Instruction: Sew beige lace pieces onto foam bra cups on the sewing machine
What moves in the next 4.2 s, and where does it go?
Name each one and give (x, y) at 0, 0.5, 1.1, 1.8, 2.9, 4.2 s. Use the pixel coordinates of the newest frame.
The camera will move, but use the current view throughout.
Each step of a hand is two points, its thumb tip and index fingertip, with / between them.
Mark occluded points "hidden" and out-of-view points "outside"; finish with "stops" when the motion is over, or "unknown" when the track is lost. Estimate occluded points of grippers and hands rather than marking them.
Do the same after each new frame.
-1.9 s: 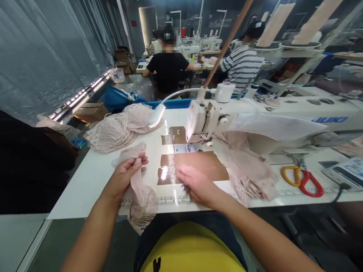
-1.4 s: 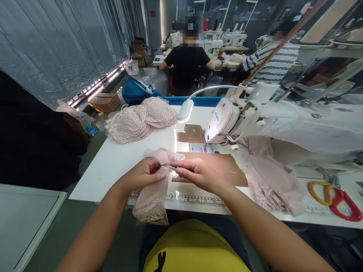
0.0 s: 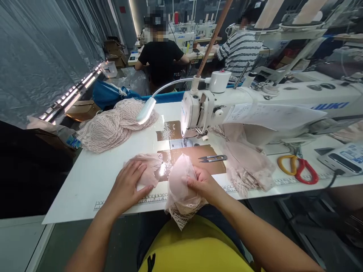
beige lace bra cup: (183, 190) (194, 173) (179, 202) (186, 209) (179, 203) (184, 182)
beige lace bra cup: (146, 168) (112, 166) (117, 165) stops
left hand: (150, 185)/(147, 165) (148, 189)/(139, 161) (164, 230)/(184, 212) (175, 207)/(183, 190) (171, 195)/(159, 207) (178, 219)/(173, 233)
right hand: (183, 178)/(182, 176) (189, 199)/(187, 197) (188, 194)/(193, 196) (189, 188)/(182, 184) (188, 203)/(187, 191) (196, 164)/(198, 167)

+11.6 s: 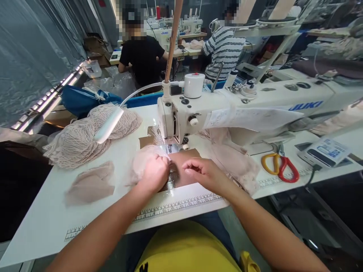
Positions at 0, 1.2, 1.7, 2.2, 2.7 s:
beige lace bra cup: (146, 164) (153, 157) (152, 153) (128, 166) (107, 187)
beige lace bra cup: (91, 184) (91, 184) (91, 184) (91, 184) (89, 205)
left hand: (164, 163)/(163, 169) (166, 158)/(172, 154) (163, 156)/(168, 148) (126, 159)/(127, 150) (57, 214)/(67, 216)
right hand: (188, 170)/(182, 171) (180, 161)/(170, 156) (179, 161)/(170, 158) (176, 161)/(171, 160) (153, 196)/(150, 177)

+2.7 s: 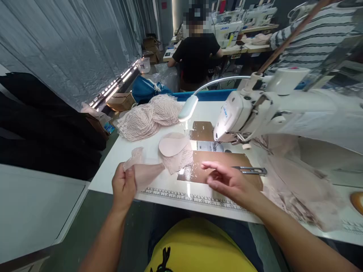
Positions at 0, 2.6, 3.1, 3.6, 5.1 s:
beige lace bra cup: (142, 171) hidden hidden (209, 191) (207, 187)

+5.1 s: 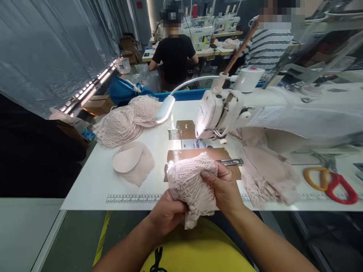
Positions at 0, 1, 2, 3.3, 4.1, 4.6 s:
beige lace bra cup: (193, 185) (188, 199) (197, 195) (151, 152) (181, 152) (181, 148)
left hand: (197, 212)/(200, 193) (188, 197)/(189, 191) (181, 189)/(186, 178) (155, 137)/(154, 142) (199, 155)/(199, 155) (198, 151)/(201, 149)
right hand: (202, 172)/(202, 166) (190, 184)/(193, 191) (199, 178)/(200, 180) (227, 158)/(221, 158) (205, 158)/(199, 157) (206, 155)/(199, 152)

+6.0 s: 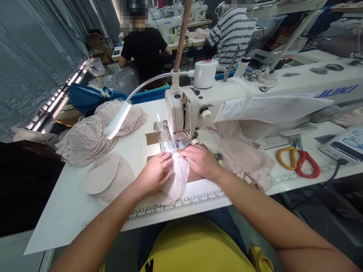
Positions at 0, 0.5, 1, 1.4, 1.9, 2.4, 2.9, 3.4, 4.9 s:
beige lace bra cup: (170, 178) (169, 175) (168, 170) (161, 166) (162, 167) (161, 166) (160, 165) (160, 164) (151, 146)
left hand: (172, 170)/(175, 162) (176, 162)/(178, 151) (170, 159)/(177, 150) (174, 166)/(173, 168) (171, 165)/(171, 167) (172, 172)/(181, 169) (174, 173)/(184, 167) (170, 170)/(181, 162) (170, 150)/(177, 147)
right hand: (187, 156)/(178, 155) (189, 156)/(180, 155) (188, 154)/(181, 155) (192, 154)/(185, 155) (197, 175)/(185, 173) (199, 176)/(186, 174) (193, 169)/(187, 169) (192, 168)/(188, 171) (187, 154)/(178, 152)

